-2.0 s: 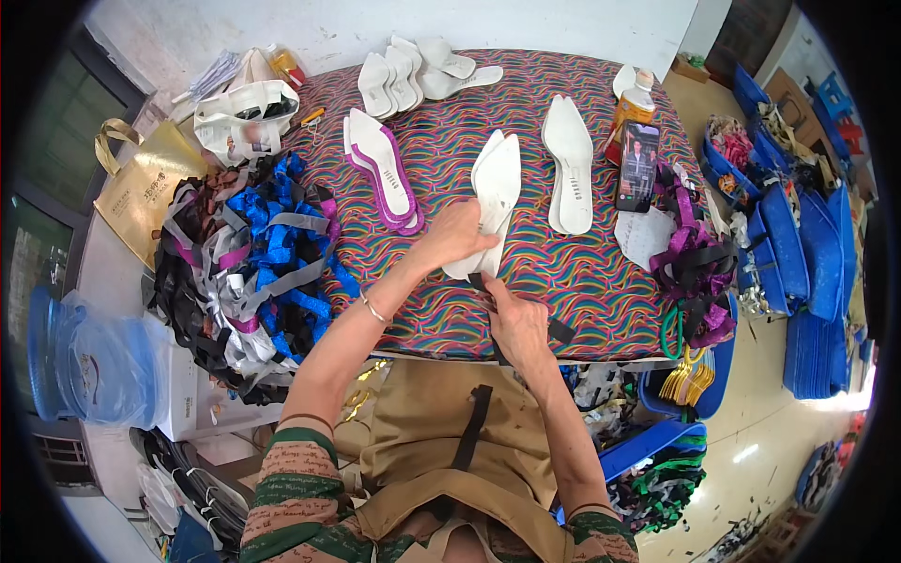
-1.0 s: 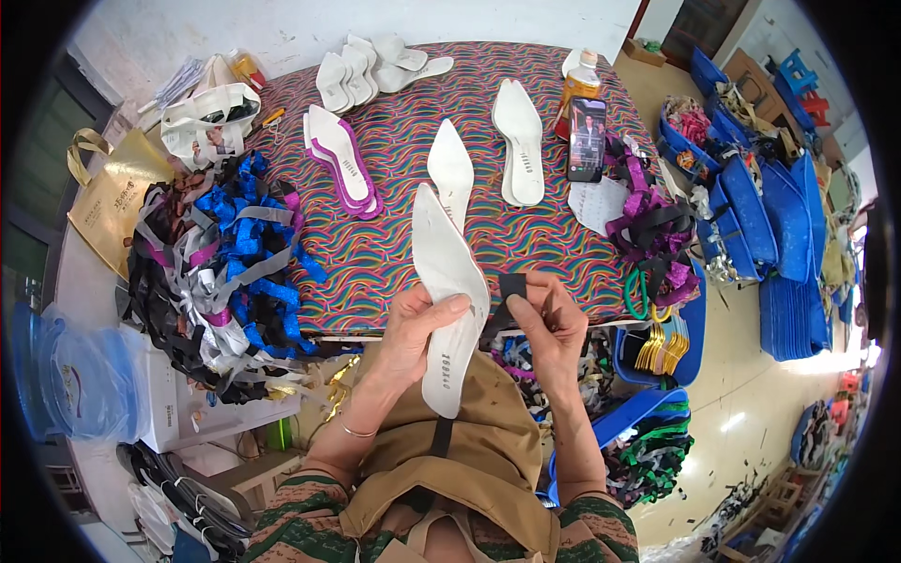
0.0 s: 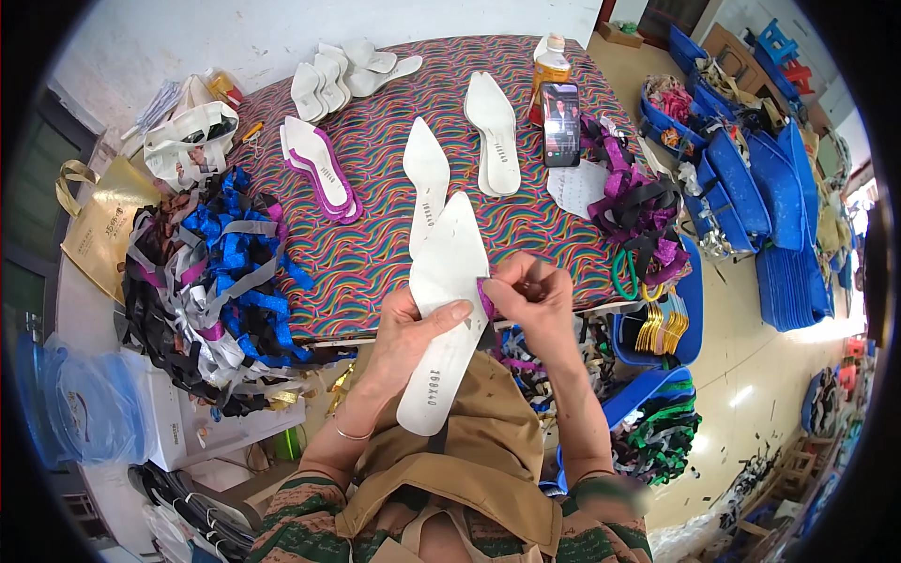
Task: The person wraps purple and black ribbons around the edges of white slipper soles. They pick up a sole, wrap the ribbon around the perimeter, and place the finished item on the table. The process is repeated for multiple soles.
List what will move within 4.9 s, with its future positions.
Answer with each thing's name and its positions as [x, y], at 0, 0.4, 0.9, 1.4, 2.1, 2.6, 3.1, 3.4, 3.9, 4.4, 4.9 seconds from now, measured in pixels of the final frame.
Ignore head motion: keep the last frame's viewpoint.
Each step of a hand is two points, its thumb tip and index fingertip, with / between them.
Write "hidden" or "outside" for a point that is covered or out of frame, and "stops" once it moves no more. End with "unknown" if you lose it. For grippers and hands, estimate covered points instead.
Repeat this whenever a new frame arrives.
white pointed slipper sole: [448, 307] [434, 283] [427, 279] [436, 265] [449, 278] [439, 273] [386, 236] [381, 250] [405, 266] [419, 281] [426, 338]
purple and black ribbon: [487, 307] [473, 321] [470, 301] [476, 293] [486, 342] [474, 311] [452, 314] [464, 337] [487, 327] [522, 308] [474, 350]
left hand: [466, 301]/[471, 293] [438, 244]/[458, 237] [427, 237]/[454, 235] [443, 239]/[468, 238] [491, 327]/[492, 321] [482, 312]/[486, 301] [435, 253]/[441, 246] [396, 236]/[414, 236] [459, 300]/[462, 281] [456, 378]/[464, 344] [416, 351]/[435, 329]
right hand: [485, 283]/[486, 286] [477, 344]/[471, 329] [473, 330]/[464, 307] [471, 317]/[469, 313] [484, 296]/[487, 290] [477, 320]/[480, 283] [480, 351]/[474, 336] [470, 368]/[467, 348] [477, 340]/[483, 332] [518, 328]/[513, 317] [497, 339]/[476, 319]

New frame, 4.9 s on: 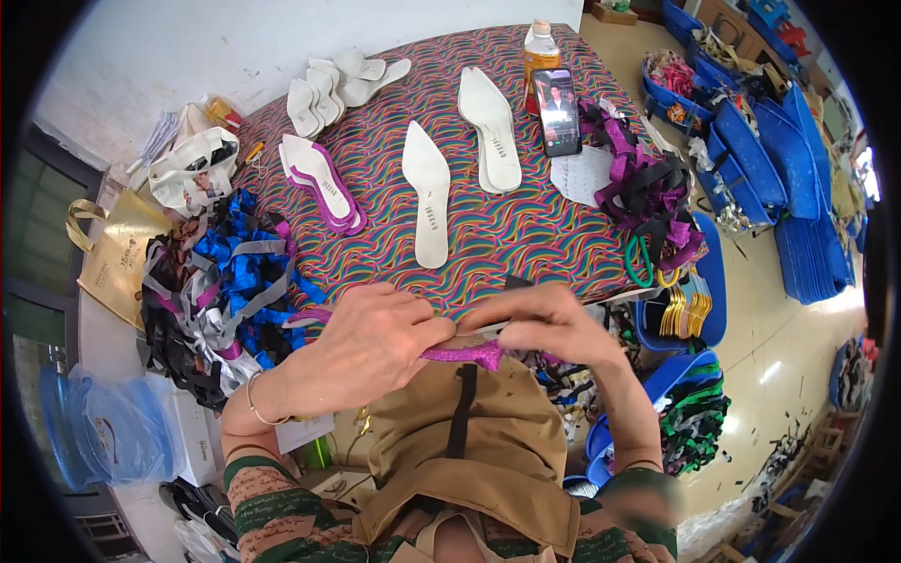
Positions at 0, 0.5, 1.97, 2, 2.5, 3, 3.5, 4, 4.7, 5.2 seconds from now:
white pointed slipper sole: [429, 346] [430, 354] [418, 274] [420, 271] [291, 269] [364, 288] [368, 307] [358, 337] [398, 309] [451, 342]
purple and black ribbon: [479, 355] [509, 330] [489, 330] [493, 329] [554, 262] [487, 236] [523, 225] [551, 205] stops
small thread snips: hidden hidden hidden hidden hidden hidden [424, 290] [462, 338] [494, 345] [491, 322]
left hand: [421, 359]/[438, 336] [455, 345]/[464, 326] [439, 280]/[454, 273] [438, 277]/[452, 271] [269, 243]/[277, 242] [349, 262]/[357, 262] [354, 281]/[362, 279] [377, 317]/[386, 305] [434, 324]/[439, 311] [475, 349]/[482, 349]
right hand: [500, 343]/[480, 324] [542, 332]/[549, 322] [504, 348]/[498, 332] [503, 352]/[498, 339] [756, 245]/[754, 251] [536, 199]/[526, 200] [436, 306]/[428, 308] [473, 336]/[457, 323] [463, 344]/[479, 349] [452, 267]/[476, 263]

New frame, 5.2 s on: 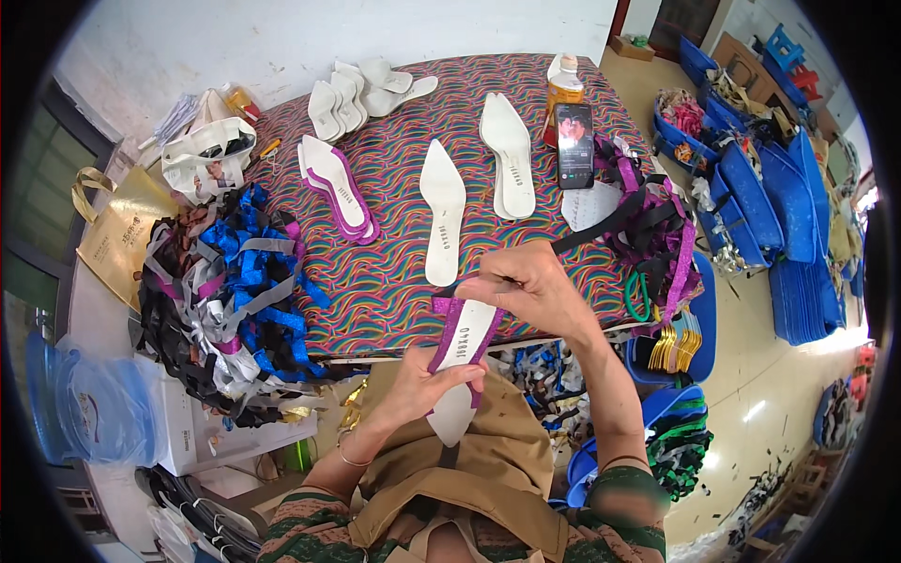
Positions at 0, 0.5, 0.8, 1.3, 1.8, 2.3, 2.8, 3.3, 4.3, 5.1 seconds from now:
white pointed slipper sole: [462, 359] [456, 337] [473, 350] [473, 333] [448, 347] [320, 173] [331, 184] [342, 211] stops
white pointed slipper sole: [443, 210] [443, 210] [443, 210] [443, 210] [443, 210] [443, 210] [443, 210] [443, 210] [445, 212] [425, 319]
purple and black ribbon: [574, 241] [574, 241] [574, 241] [574, 241] [574, 241] [574, 241] [574, 241] [538, 244] [575, 265] [561, 255]
stack of purple-edged soles: [336, 190] [336, 190] [336, 190] [336, 190] [336, 190] [336, 190] [350, 181] [364, 211] stops
small thread snips: [496, 344] [494, 322] [517, 281] [532, 269] [532, 263] [509, 293] hidden hidden hidden [511, 312]
left hand: [480, 368]/[485, 369] [432, 324]/[456, 351] [467, 327]/[482, 365] [467, 308]/[512, 336] [456, 306]/[471, 303] [340, 187]/[335, 185] [366, 207]/[326, 168] [442, 300]/[444, 280] [444, 206]/[419, 183] [437, 309]/[442, 294]
right hand: [468, 288]/[490, 286] [456, 332]/[460, 315] [505, 279]/[483, 275] [503, 271]/[506, 286] [508, 261]/[505, 276] [487, 291]/[484, 311] [491, 296]/[494, 307] [490, 276]/[492, 267] [609, 303]/[608, 291] [477, 307]/[472, 293]

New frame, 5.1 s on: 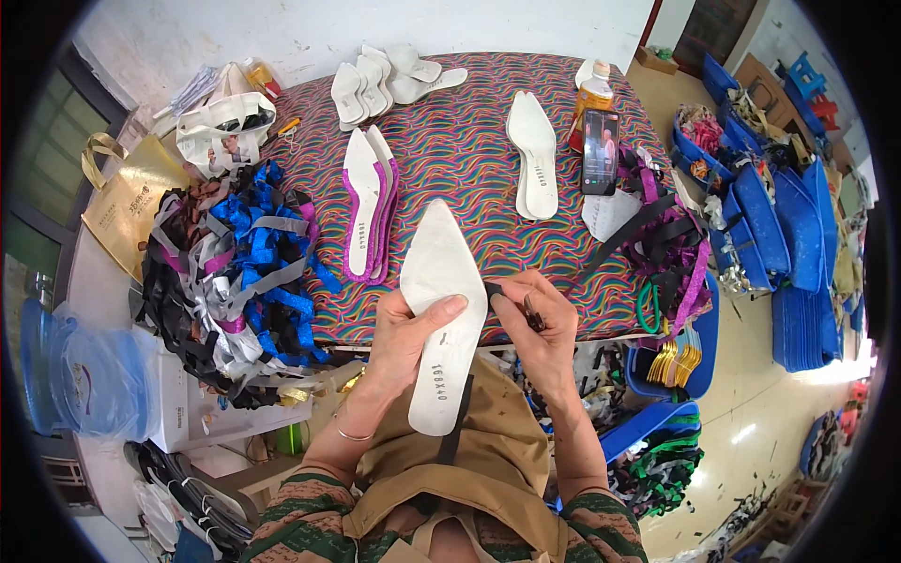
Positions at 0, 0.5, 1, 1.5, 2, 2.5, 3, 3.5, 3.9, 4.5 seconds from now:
white pointed slipper sole: [445, 312] [456, 315] [446, 286] [452, 237] [485, 279] [476, 282] [397, 256] [429, 301] [452, 330] [454, 353]
purple and black ribbon: [598, 260] [599, 256] [572, 304] [574, 275] [612, 283] [600, 283] [591, 296] [627, 275] [640, 272] [566, 327]
small thread snips: [532, 312] [541, 305] [544, 306] [548, 306] [552, 307] hidden hidden hidden [559, 330] [486, 406]
left hand: [458, 304]/[464, 289] [475, 293]/[483, 283] [452, 248]/[474, 248] [480, 283]/[497, 275] [517, 336]/[519, 334] [510, 331]/[515, 322] [409, 236]/[427, 244] [437, 393]/[440, 336] [456, 355]/[461, 324] [473, 300]/[487, 310]
right hand: [498, 304]/[495, 290] [499, 299]/[492, 298] [482, 360]/[483, 351] [493, 326]/[496, 315] [512, 305]/[510, 294] [506, 313]/[505, 284] [490, 367]/[492, 351] [545, 313]/[547, 298] [556, 337]/[540, 314] [475, 364]/[484, 344]

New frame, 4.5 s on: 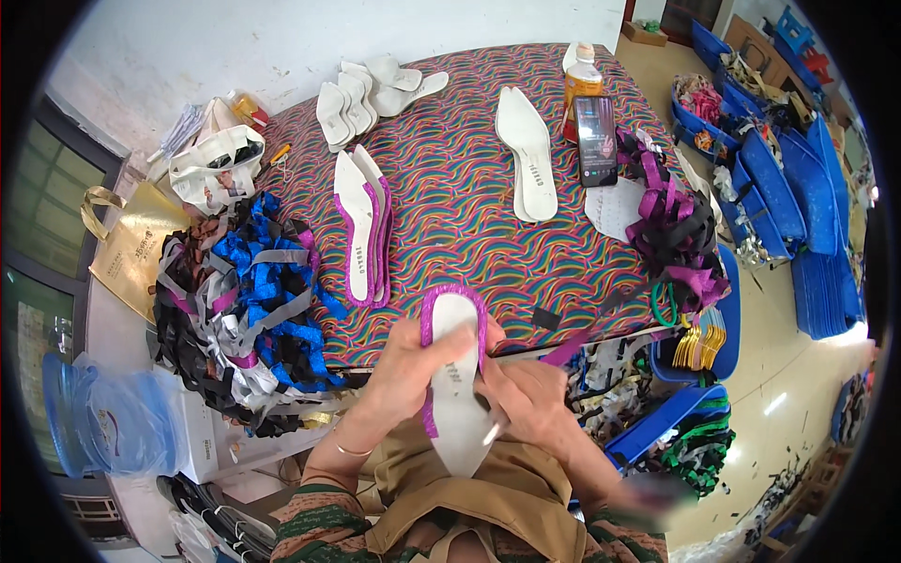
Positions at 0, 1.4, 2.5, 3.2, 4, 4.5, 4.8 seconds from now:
white pointed slipper sole: [455, 380] [487, 323] [415, 277] [441, 281] [442, 305] [440, 317] [457, 318]
purple and black ribbon: [566, 349] [548, 360] [629, 349] [531, 231] [538, 268] stops
small thread snips: [494, 428] hidden [723, 346] [629, 329] [502, 304] hidden hidden
left hand: [468, 325]/[486, 333] [513, 327]/[523, 318] [405, 238]/[408, 242] [428, 245]/[435, 249] [441, 273]/[443, 273] [458, 307]/[464, 300] [485, 320]/[490, 302]
right hand: [481, 385]/[487, 367] [529, 320]/[527, 295] [697, 363]/[692, 353] [570, 263]/[556, 267] [513, 301]/[507, 301] [520, 348]/[520, 344] [514, 349]/[528, 361]

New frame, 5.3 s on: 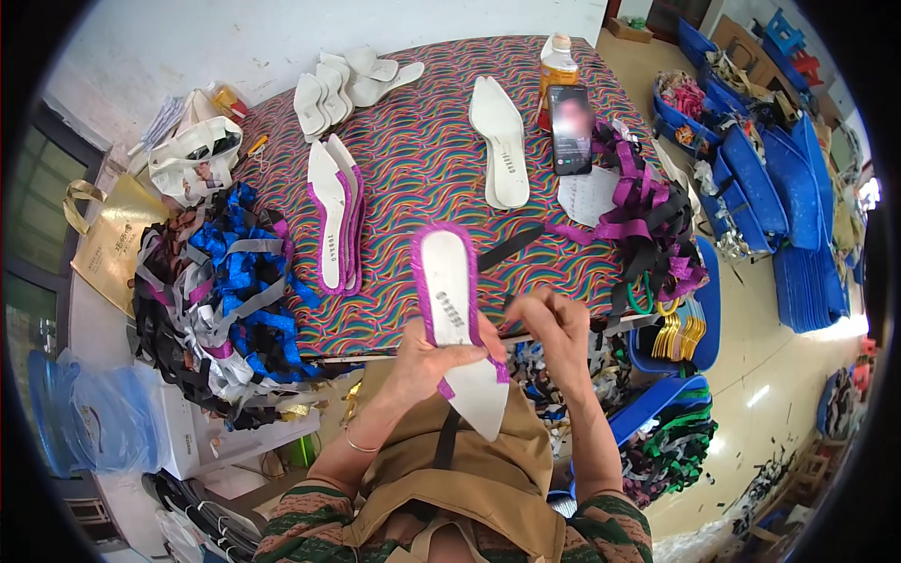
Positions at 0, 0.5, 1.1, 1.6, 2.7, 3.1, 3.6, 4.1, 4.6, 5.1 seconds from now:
white pointed slipper sole: [459, 331] [484, 361] [476, 352] [469, 348] [323, 236] [345, 214] [373, 199] [290, 177] [341, 218] [337, 226]
stack of purple-edged soles: [352, 213] [352, 213] [352, 213] [352, 213] [352, 213] [362, 206] [379, 217] [302, 209] [353, 226] [354, 226]
small thread snips: hidden [536, 282] [532, 251] [536, 277] [453, 284] [467, 302] [469, 307] [469, 306] [456, 309] [459, 320]
left hand: [484, 354]/[492, 335] [503, 371]/[508, 366] [463, 341]/[517, 363] [472, 319]/[510, 344] [353, 265]/[354, 242] [355, 233]/[331, 215] [374, 240]/[348, 199] [348, 216]/[338, 208] [354, 231]/[341, 228] [331, 131]/[309, 104]
right hand: [513, 310]/[512, 322] [496, 284]/[510, 302] [526, 251]/[494, 260] [499, 273]/[508, 297] [432, 284]/[427, 320] [455, 291]/[469, 301] [455, 294]/[468, 305] [454, 293]/[470, 306] [451, 293]/[468, 305] [454, 305]/[466, 313]

